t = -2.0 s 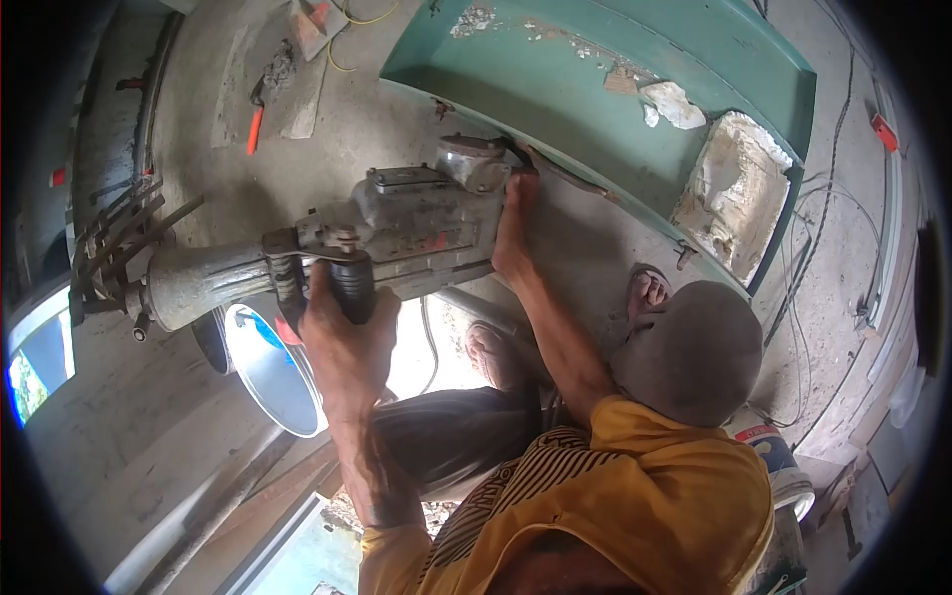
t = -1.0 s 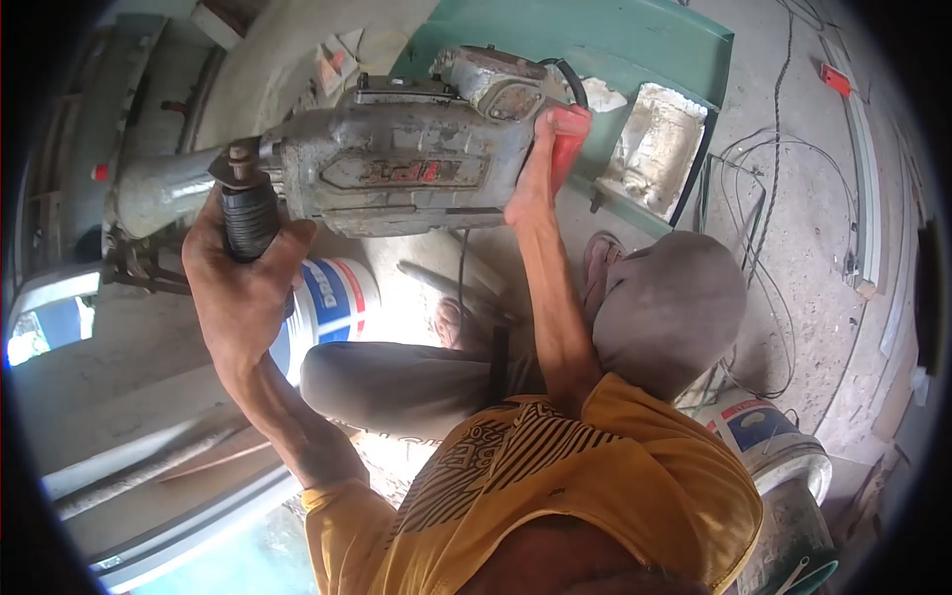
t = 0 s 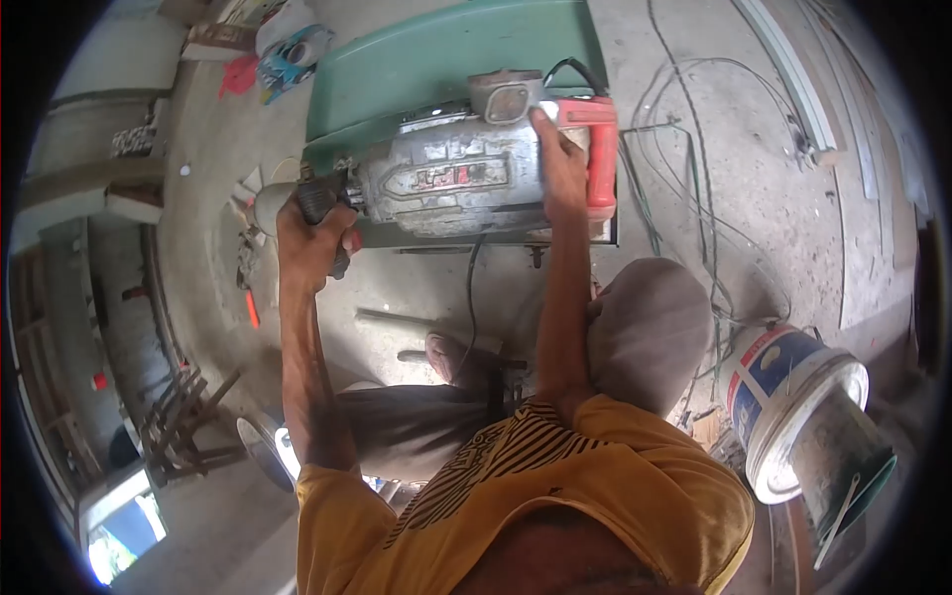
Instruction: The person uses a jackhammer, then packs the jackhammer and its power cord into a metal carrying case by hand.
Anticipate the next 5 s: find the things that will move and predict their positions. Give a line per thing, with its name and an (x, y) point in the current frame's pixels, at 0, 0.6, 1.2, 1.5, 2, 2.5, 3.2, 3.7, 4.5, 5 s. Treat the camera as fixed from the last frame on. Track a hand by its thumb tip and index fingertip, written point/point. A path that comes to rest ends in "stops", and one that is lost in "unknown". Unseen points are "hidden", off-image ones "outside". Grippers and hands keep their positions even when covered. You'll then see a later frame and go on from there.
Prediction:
grey jackhammer with red handle: (439, 178) (450, 182) (430, 172) (443, 158) (434, 168) (414, 197) (417, 199) (419, 193) (431, 192) (432, 191)
left hand: (348, 212)/(339, 206) (371, 186)/(368, 186) (365, 144)/(368, 157) (329, 152)/(336, 167) (344, 156)/(368, 169) (318, 198)/(336, 189) (365, 178)/(343, 164) (345, 186)/(342, 178) (387, 217)/(377, 217) (385, 214)/(374, 216)
right hand: (538, 114)/(537, 136) (502, 142)/(531, 149) (506, 118)/(518, 117) (501, 114)/(506, 114) (477, 131)/(473, 135) (455, 153)/(454, 152) (438, 211)/(430, 155) (427, 194)/(427, 154) (429, 182)/(428, 154) (428, 180)/(430, 153)

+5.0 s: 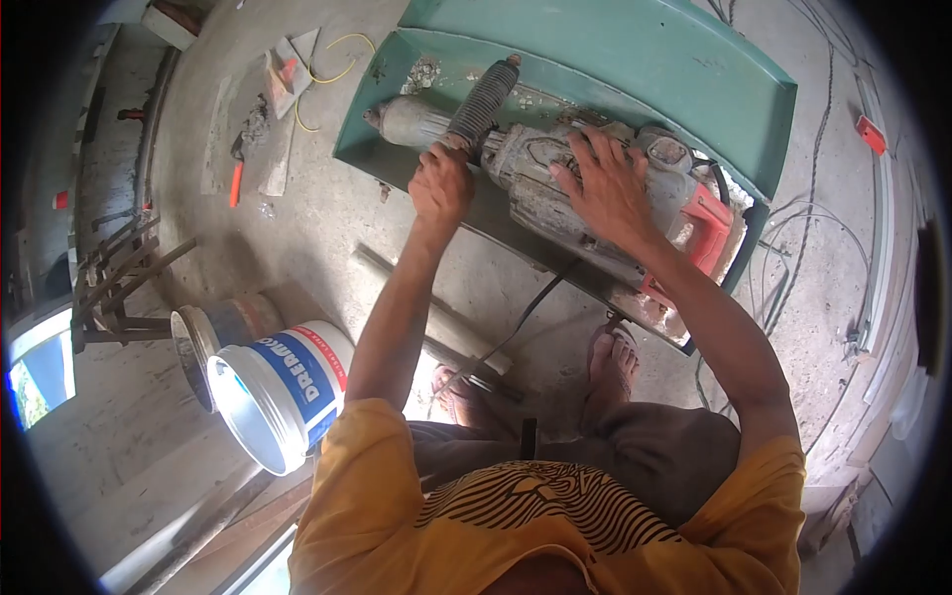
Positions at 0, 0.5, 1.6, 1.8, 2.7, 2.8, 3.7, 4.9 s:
left hand: (461, 165)/(446, 160) (465, 167)/(442, 153) (460, 165)/(445, 156) (468, 179)/(463, 179) (466, 180)/(461, 172) (471, 178)/(466, 175) (469, 178)/(466, 169) (517, 110)/(498, 72)

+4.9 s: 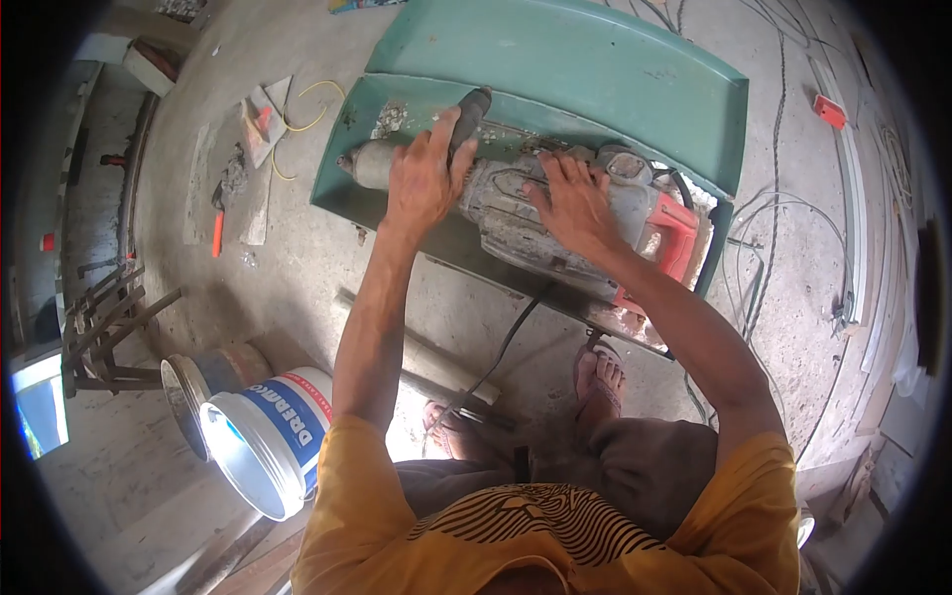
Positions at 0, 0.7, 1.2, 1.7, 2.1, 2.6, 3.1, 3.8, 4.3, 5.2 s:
grey jackhammer with red handle: (516, 208) (511, 208) (512, 209) (517, 208) (534, 216) (542, 226) (519, 226) stops
left hand: (477, 145)/(458, 111) (506, 106)/(493, 86) (479, 157)/(464, 121) (393, 162)/(388, 147) (429, 148)/(421, 149) (426, 165)/(429, 164) (443, 186)/(442, 159) (387, 109)/(382, 109) (409, 385)/(403, 367) (383, 359)/(385, 372)
right hand: (535, 186)/(549, 155) (537, 187)/(550, 155) (541, 187)/(552, 153) (522, 185)/(536, 154) (524, 107)/(525, 82) (527, 108)/(527, 94) (526, 115)/(530, 99) (536, 100)/(539, 96) (593, 128)/(595, 107) (564, 174)/(569, 150)

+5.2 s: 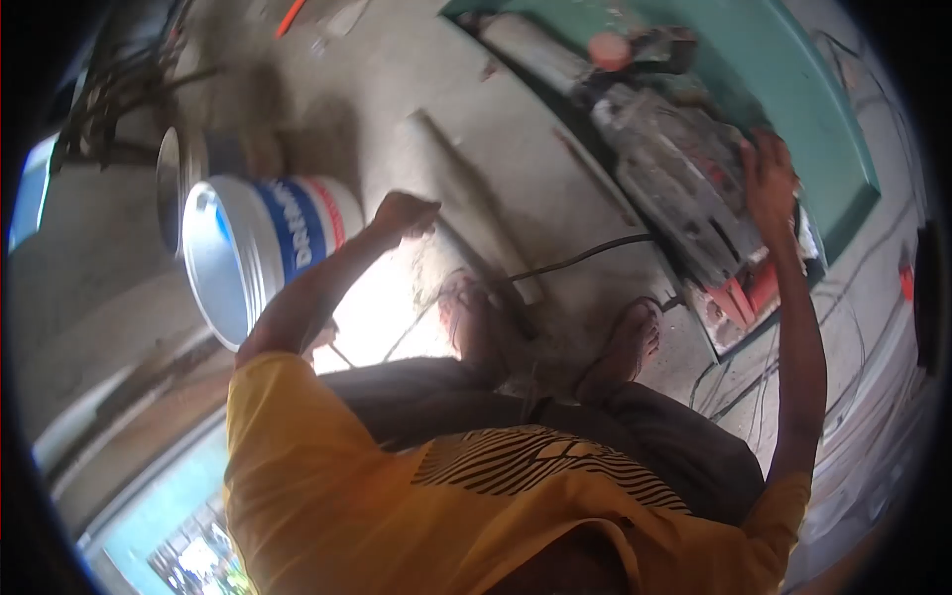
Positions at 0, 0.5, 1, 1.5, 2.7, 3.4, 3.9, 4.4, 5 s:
light grey plastic tube: (473, 196) (488, 205) (436, 126) outside (709, 76) stops
dark steel chisel bit: (480, 271) (480, 271) (480, 271) (480, 271) (480, 271) (471, 269) (411, 120) outside (613, 44)
left hand: (438, 203)/(431, 217) (475, 188)/(467, 201) (392, 114)/(385, 105) outside (625, 5)/(618, 19) (462, 243)/(455, 255) (379, 91)/(378, 98) outside outside/(608, 10)
right hand: (743, 145)/(753, 130) (761, 149)/(770, 138) (773, 153)/(779, 143) (779, 154)/(784, 146) (784, 155)/(786, 149) (780, 152)/(784, 146) (784, 156)/(790, 150) (784, 155)/(791, 150) (789, 161)/(793, 154)

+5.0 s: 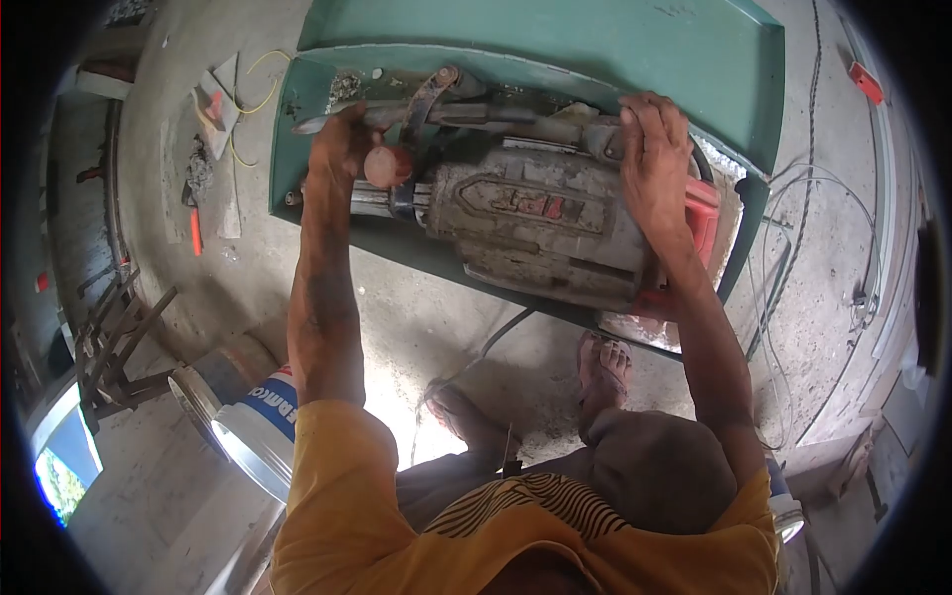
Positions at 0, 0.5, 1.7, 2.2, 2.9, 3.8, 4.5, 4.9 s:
dark steel chisel bit: (416, 115) (456, 130) stops
black power cord: (494, 336) (494, 336) (416, 264) (417, 249) (438, 255) (486, 280) (473, 275) (472, 264)
left hand: (361, 98)/(376, 102) (285, 170)/(302, 165) (359, 252)/(340, 260) (364, 225)/(341, 220) (362, 219)/(358, 217) (381, 227)/(378, 220) stops
right hand: (628, 118)/(629, 103) (629, 117)/(630, 103) (507, 334)/(486, 313) (470, 357)/(465, 333) (454, 313)/(451, 287) (507, 344)/(507, 350) (501, 321)/(503, 312) (500, 318)/(501, 302)

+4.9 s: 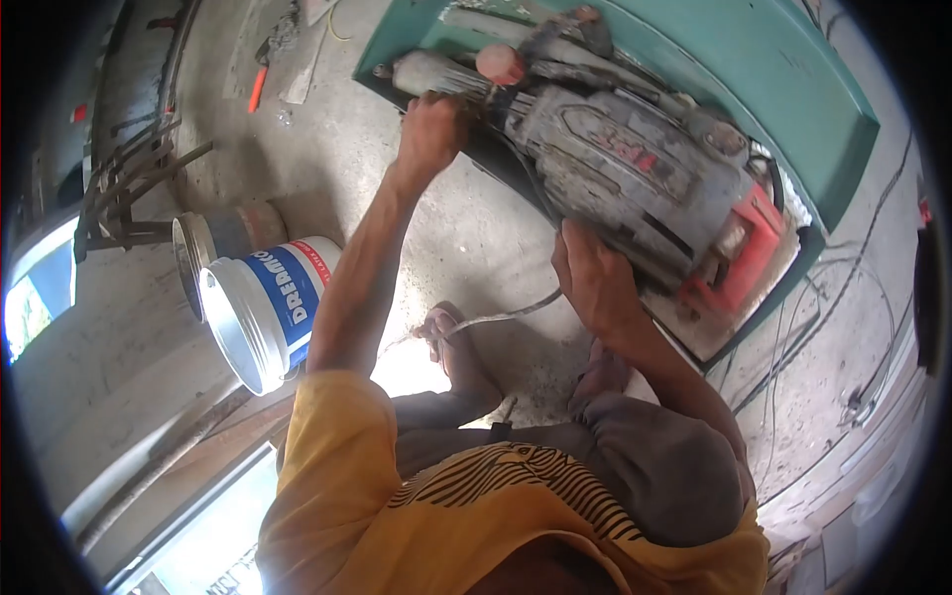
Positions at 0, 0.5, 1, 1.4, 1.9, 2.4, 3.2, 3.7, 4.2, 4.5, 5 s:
black power cord: (538, 193) (481, 233) (494, 146) (442, 169) (488, 134) (498, 187) (439, 162) (420, 109) (437, 185) (454, 155) (392, 185)
left hand: (467, 119)/(463, 117) (440, 271)/(452, 247) (441, 116)/(435, 112) (463, 111)/(447, 116) (405, 76)/(403, 78) (495, 165)/(465, 128) (432, 292)/(435, 293) (392, 126)/(384, 140) (386, 64)/(403, 57) (403, 99)/(416, 88) (312, 322)/(322, 309)
right hand: (560, 243)/(568, 227) (508, 208)/(520, 195) (447, 211)/(458, 187) (401, 226)/(399, 229) (522, 133)/(506, 141) outside outside (430, 136)/(445, 126) (447, 299)/(454, 308) (451, 167)/(452, 183) (440, 132)/(455, 99)

